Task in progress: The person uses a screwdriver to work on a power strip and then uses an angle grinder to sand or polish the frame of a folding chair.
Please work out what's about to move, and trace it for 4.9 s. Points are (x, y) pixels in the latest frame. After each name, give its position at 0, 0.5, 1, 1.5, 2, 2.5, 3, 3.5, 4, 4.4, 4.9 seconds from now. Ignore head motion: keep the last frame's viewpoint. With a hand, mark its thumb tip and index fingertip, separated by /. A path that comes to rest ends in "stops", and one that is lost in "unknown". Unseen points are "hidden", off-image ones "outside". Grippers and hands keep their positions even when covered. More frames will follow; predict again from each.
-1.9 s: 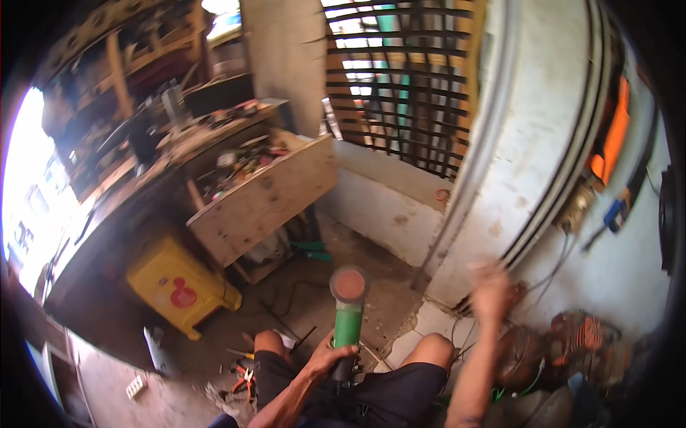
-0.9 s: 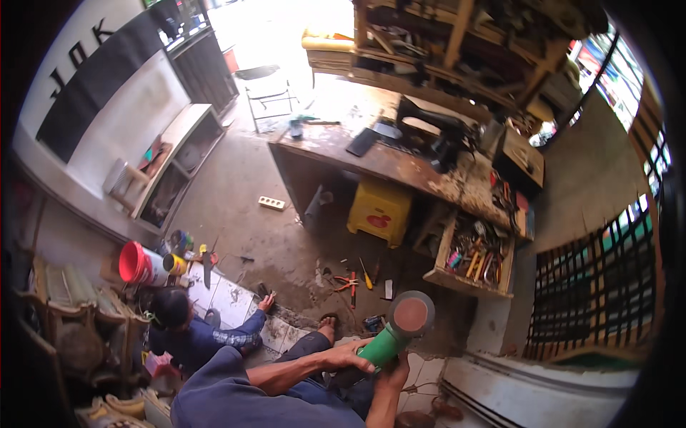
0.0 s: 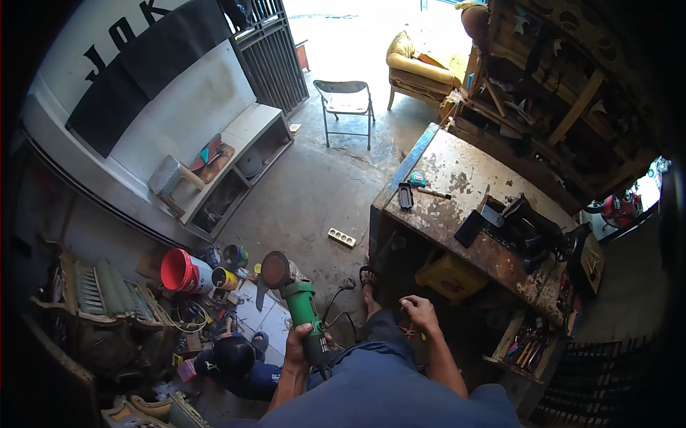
green angle grinder: (300, 306) (314, 143) (327, 120) (359, 168) (358, 203) (353, 203) stops
black-handled screwdriver: (310, 291) (310, 291) (310, 291) (310, 291) (310, 291) (319, 277) (312, 256) (335, 226) (325, 219) (336, 218) (337, 218)
left hand: (310, 326)/(324, 325) (310, 180)/(318, 187) (312, 136)/(310, 140) (351, 172)/(353, 176) (358, 201)/(359, 207) (352, 205)/(352, 209) (351, 207)/(352, 209) (341, 208)/(346, 207) (351, 202)/(350, 206) (349, 207)/(350, 213) (338, 216)/(340, 217)
right hand: (404, 301)/(403, 302) (337, 153)/(330, 157) (353, 212)/(351, 210) (331, 255)/(328, 258) (301, 271)/(301, 275) (315, 280)/(315, 289) (311, 269)/(308, 271) (329, 232)/(329, 232) (322, 223)/(323, 224) (333, 223)/(337, 225) (333, 224)/(338, 226)

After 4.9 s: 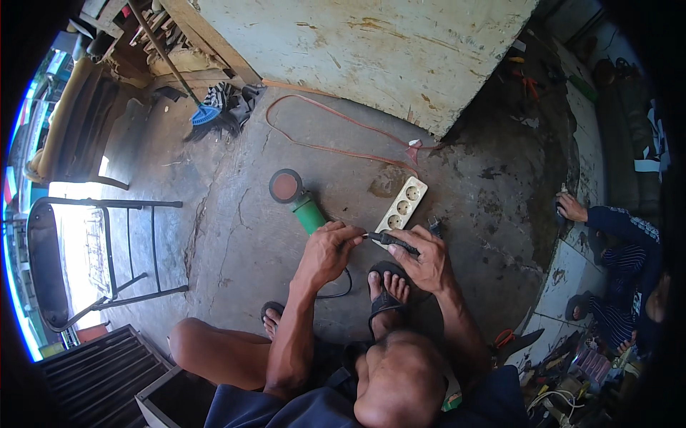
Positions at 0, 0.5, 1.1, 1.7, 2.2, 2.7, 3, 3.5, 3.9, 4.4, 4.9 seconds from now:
black-handled screwdriver: (384, 239) (375, 272) (368, 286) (380, 249) (354, 253) (350, 245) (348, 242) (337, 240) (338, 240) (342, 241) (344, 238)
left hand: (358, 239)/(360, 233) (350, 269)/(353, 266) (343, 288)/(354, 281) (340, 230)/(323, 214) (322, 223)/(323, 223) (332, 226)/(328, 222) (335, 227)/(329, 222) (336, 225)/(328, 222) stops
right hand: (395, 248)/(394, 233) (391, 277)/(387, 274) (377, 277)/(371, 293) (385, 261)/(383, 259) (362, 251)/(364, 247) (360, 243)/(366, 240) (359, 244)/(366, 243) (354, 242)/(358, 229) (356, 239)/(359, 226) (355, 232)/(362, 227) (354, 233)/(359, 228)

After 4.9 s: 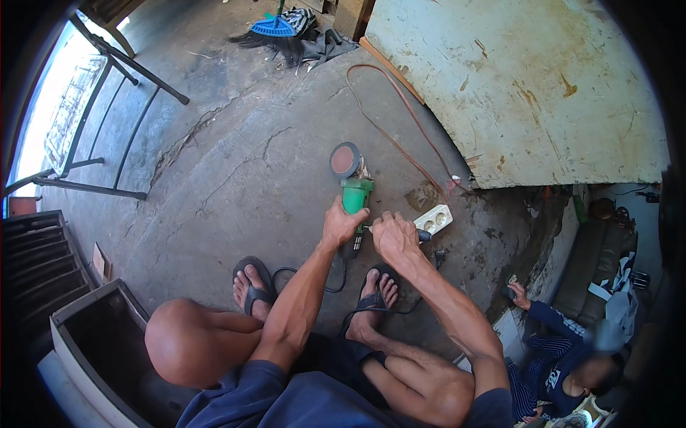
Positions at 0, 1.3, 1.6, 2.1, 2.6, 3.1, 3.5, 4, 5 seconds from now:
black-handled screwdriver: (373, 229) hidden hidden (357, 226) stops
left hand: (365, 210)/(347, 204) (348, 203)/(349, 206) (347, 202)/(350, 206) (348, 203)/(349, 205) (350, 203)/(349, 203) (354, 205)/(349, 203) stops
right hand: (377, 227)/(381, 225) (374, 217)/(381, 215) (377, 217)/(387, 222) (356, 230)/(366, 224) (364, 228)/(371, 225) (369, 227)/(372, 230) (368, 234)/(373, 237) (365, 229)/(368, 231) (359, 228)/(371, 226)

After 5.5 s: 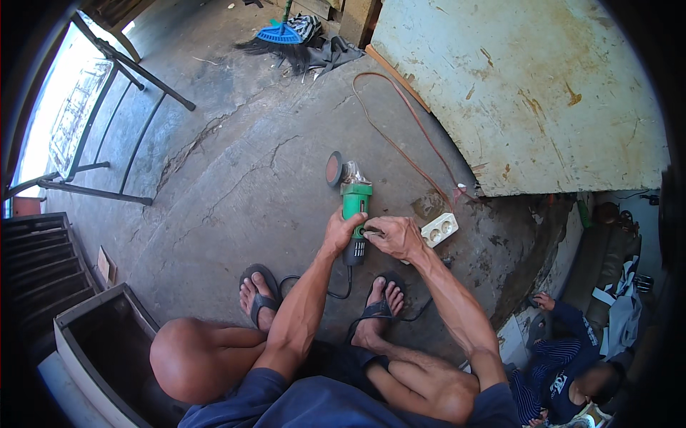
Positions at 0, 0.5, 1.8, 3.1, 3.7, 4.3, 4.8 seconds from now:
black-handled screwdriver: (405, 260) (405, 260) (419, 256) (417, 244) hidden hidden (422, 252)
small carbon brush with spring: hidden (364, 232) (403, 219) (400, 217) (408, 216) stops
left hand: (363, 215)/(359, 211) (365, 215)/(358, 211) (400, 218)/(399, 214) (401, 216)/(401, 215) (404, 215)/(404, 215) stops
right hand: (369, 237)/(368, 226) (367, 237)/(368, 228) (409, 217)/(406, 219) (409, 223)/(405, 213) (414, 219)/(415, 213) stops

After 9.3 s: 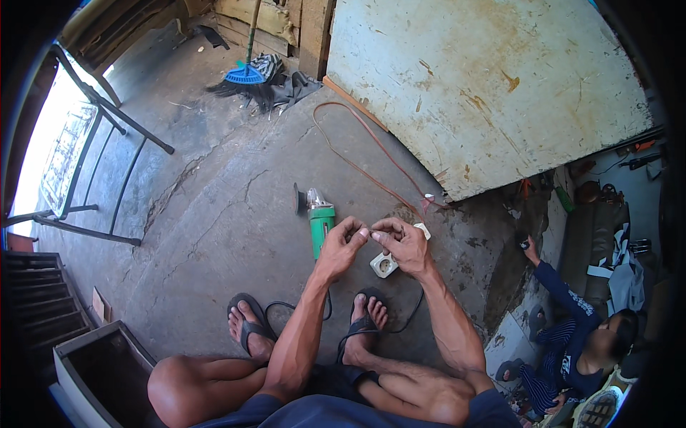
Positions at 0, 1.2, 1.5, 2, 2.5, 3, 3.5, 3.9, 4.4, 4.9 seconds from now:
left hand: (368, 231)/(365, 234) (340, 221)/(343, 221) (355, 235)/(355, 233) (356, 234)/(355, 236) (357, 234)/(356, 235) (363, 234)/(358, 228) stops

